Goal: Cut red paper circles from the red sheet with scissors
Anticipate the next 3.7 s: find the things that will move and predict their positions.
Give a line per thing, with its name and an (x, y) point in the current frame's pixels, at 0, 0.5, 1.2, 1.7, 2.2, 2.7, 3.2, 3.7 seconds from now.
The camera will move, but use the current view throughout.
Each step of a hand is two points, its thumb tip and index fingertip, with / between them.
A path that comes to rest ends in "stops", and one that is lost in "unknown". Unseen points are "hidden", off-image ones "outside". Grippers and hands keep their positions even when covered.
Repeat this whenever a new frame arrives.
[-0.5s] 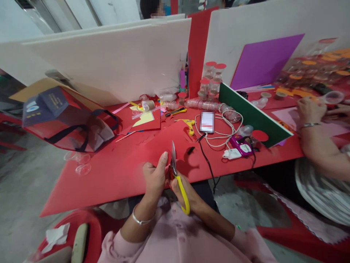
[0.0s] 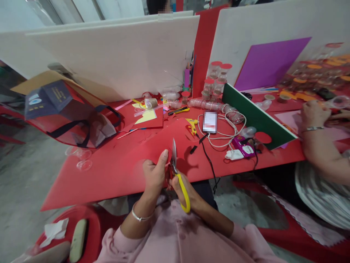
left hand: (167, 150)/(162, 168) (166, 149)/(163, 167) (163, 150)/(161, 166) (162, 150)/(161, 160) (162, 151)/(160, 158) (160, 152)/(160, 155) stops

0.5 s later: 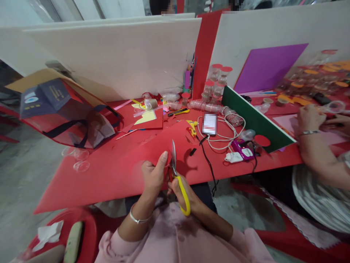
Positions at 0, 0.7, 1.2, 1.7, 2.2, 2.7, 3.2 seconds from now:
left hand: (166, 151)/(163, 170) (164, 152)/(161, 168) (162, 152)/(160, 162) (162, 153)/(160, 160) (160, 154)/(160, 157) stops

